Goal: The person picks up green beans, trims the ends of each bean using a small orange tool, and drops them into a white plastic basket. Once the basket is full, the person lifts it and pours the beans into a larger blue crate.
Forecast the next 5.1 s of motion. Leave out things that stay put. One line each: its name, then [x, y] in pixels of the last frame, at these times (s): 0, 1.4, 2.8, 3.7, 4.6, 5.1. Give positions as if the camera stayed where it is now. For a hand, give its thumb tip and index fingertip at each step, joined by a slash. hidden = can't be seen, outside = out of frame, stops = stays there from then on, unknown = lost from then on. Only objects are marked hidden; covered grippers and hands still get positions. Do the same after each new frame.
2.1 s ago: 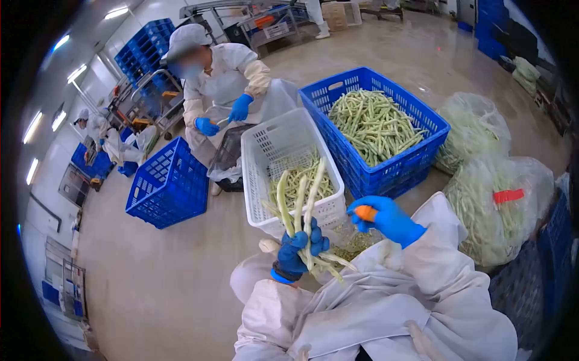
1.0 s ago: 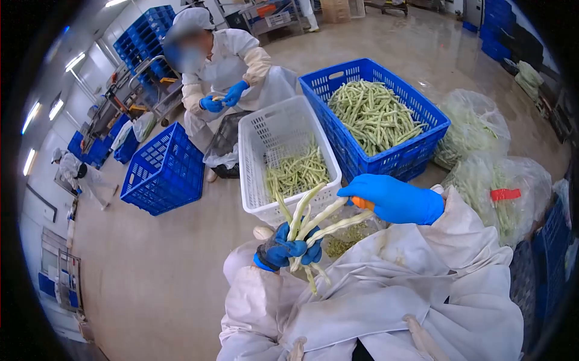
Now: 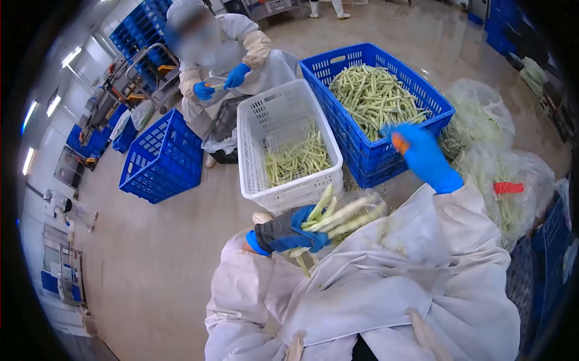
bunch of green beans: [324, 222] [334, 220] [320, 203] [320, 191] [341, 210] [340, 209]
small orange trimming tool: [399, 143] [390, 175] [345, 217] [326, 213] [354, 208] [363, 207]
left hand: [323, 243]/[333, 225] [319, 235]/[327, 214] [336, 213]/[331, 200] [341, 218]/[324, 198] [353, 229]/[349, 213] [345, 228]/[341, 208]
right hand: [398, 146]/[389, 134] [387, 174]/[376, 169] [345, 218]/[334, 207] [324, 213]/[320, 200] [354, 209]/[344, 192] [360, 206]/[353, 199]

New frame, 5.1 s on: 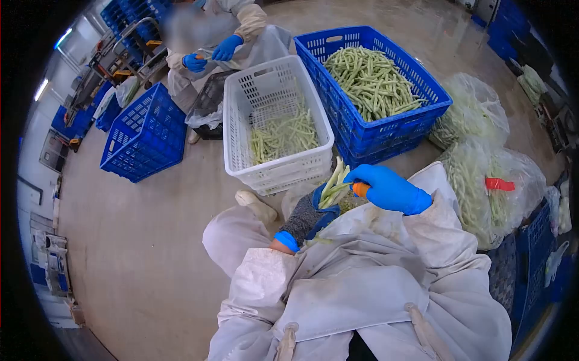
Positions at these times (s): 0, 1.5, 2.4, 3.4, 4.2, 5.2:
bunch of green beans: [333, 190] [323, 179] [329, 181] [333, 173] [327, 183] [322, 193]
small orange trimming tool: [359, 190] [345, 207] [350, 193] [353, 189] [355, 173] [380, 161]
left hand: [338, 211]/[333, 189] [333, 198]/[325, 177] [338, 202]/[321, 171] [342, 198]/[324, 167] [322, 205]/[317, 174] [319, 214]/[315, 187]
right hand: [357, 187]/[348, 180] [339, 202]/[339, 197] [349, 191]/[346, 185] [348, 187]/[339, 187] [360, 174]/[347, 164] [374, 158]/[366, 138]

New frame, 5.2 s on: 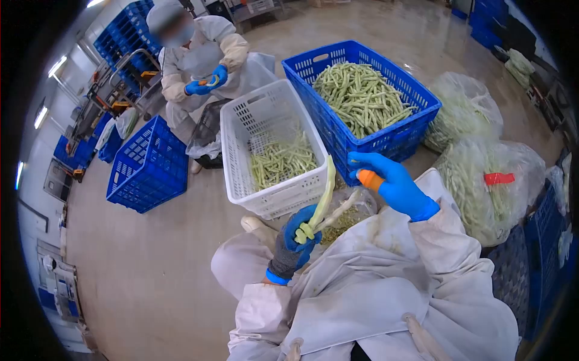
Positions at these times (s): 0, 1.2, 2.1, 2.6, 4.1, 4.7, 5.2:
bunch of green beans: [318, 215] [284, 213] [281, 209] [278, 210] [277, 207] [281, 210] [292, 215]
small orange trimming tool: [368, 179] [360, 220] [342, 221] [347, 240] [366, 219] [335, 221] [350, 180]
left hand: [318, 235]/[311, 210] [291, 214]/[286, 195] [292, 210]/[284, 195] [284, 209]/[283, 194] [276, 205]/[278, 188] [296, 206]/[288, 199] [306, 215]/[306, 204]
right hand: [362, 177]/[353, 159] [355, 219]/[345, 203] [349, 224]/[337, 216] [351, 244]/[334, 237] [361, 212]/[357, 203] [337, 222]/[329, 213] [350, 179]/[344, 170]

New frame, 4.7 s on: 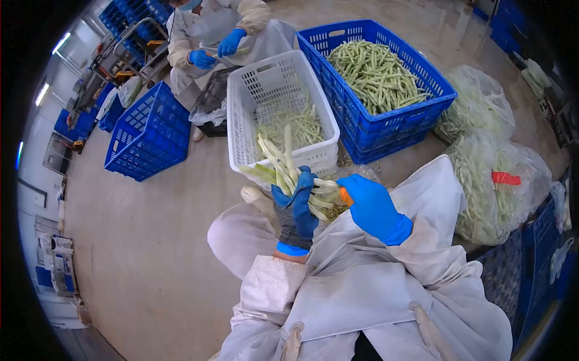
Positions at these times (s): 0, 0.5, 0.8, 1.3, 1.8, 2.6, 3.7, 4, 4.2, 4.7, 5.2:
bunch of green beans: [289, 179] [302, 185] [282, 177] [283, 175] [286, 176] [315, 179] [288, 175] [295, 177] [286, 171] [280, 172] [280, 172]
small orange trimming tool: [346, 196] [367, 153] [384, 184] [337, 210] [336, 210] [371, 143] [334, 202] [347, 177] [377, 159] [417, 156] [331, 208]
left hand: [307, 176]/[298, 167] [317, 186]/[317, 174] [291, 170]/[291, 160] [293, 170]/[294, 165] [298, 171]/[291, 166] [328, 175]/[328, 168] [301, 168]/[296, 160] [306, 168]/[306, 166] [300, 169]/[293, 163] [281, 169]/[289, 166] [283, 163]/[287, 160]
right hand: [348, 197]/[341, 186] [367, 152]/[361, 142] [384, 178]/[378, 163] [331, 207]/[328, 196] [329, 211]/[323, 210] [372, 141]/[369, 134] [333, 198]/[332, 191] [351, 180]/[346, 172] [375, 163]/[368, 148] [428, 143]/[379, 142] [327, 206]/[322, 199]

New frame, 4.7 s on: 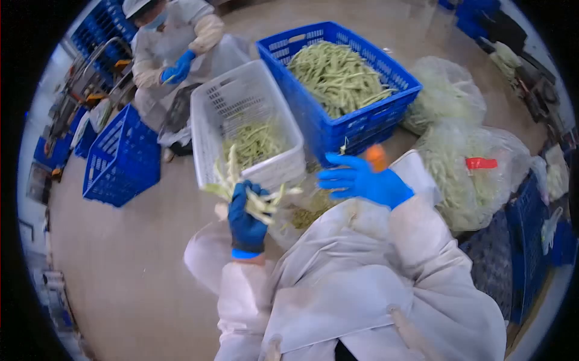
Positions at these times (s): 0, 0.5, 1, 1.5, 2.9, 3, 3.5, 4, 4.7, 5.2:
bunch of green beans: [241, 190] [239, 190] [241, 184] [240, 191] [272, 183] [274, 178] [295, 147] [291, 133] [284, 149] [293, 164]
small orange trimming tool: [375, 157] [296, 219] [292, 224] [311, 222] [308, 200] [316, 185] [340, 159] [336, 166] [365, 137] [386, 117]
left hand: [241, 187]/[249, 182] [241, 181]/[245, 177] [233, 184]/[246, 175] [232, 181]/[239, 175] [277, 176]/[282, 160] [276, 175]/[282, 158] [300, 149]/[306, 134] [301, 141]/[299, 124] [297, 159]/[298, 139] [299, 169]/[304, 159]
right hand: [387, 142]/[335, 148] [291, 219]/[285, 212] [285, 221]/[276, 225] [308, 218]/[300, 201] [307, 192]/[294, 176] [310, 187]/[298, 176] [336, 162]/[324, 151] [332, 164]/[329, 160] [324, 183]/[326, 181] [376, 122]/[374, 113]

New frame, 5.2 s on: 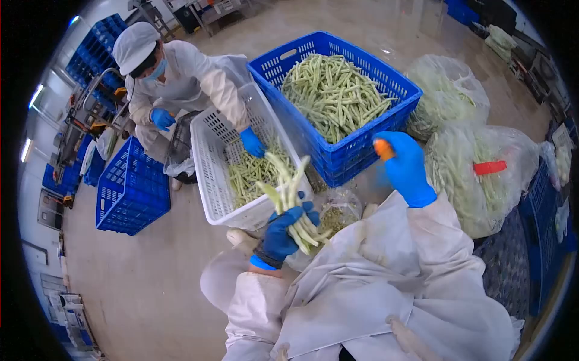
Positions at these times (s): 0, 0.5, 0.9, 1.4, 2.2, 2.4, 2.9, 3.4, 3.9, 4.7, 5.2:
small orange trimming tool: [383, 149] [354, 201] [337, 229] [332, 222] [315, 190] [317, 204] [324, 217] [319, 229] [388, 153] [319, 231] [319, 231]
curved green bean: hidden hidden hidden hidden [269, 151] [274, 164] [263, 196] [262, 191] [257, 204] [277, 224] [280, 227]
left hand: [297, 211]/[302, 198] [253, 111]/[262, 107] [228, 192]/[231, 185] [271, 185]/[270, 181] [278, 164]/[282, 165] [289, 182]/[288, 182] [283, 208]/[289, 203] [279, 207]/[285, 211] [276, 224]/[281, 225] [281, 229]/[280, 213] [282, 234]/[281, 216]
right hand: [372, 156]/[369, 146] [348, 226]/[342, 222] [334, 230]/[337, 222] [330, 222]/[331, 217] [310, 188]/[307, 171] [315, 204]/[307, 189] [321, 219]/[309, 211] [317, 229]/[304, 213] [374, 154]/[370, 146] [313, 228]/[303, 212] [314, 232]/[307, 225]

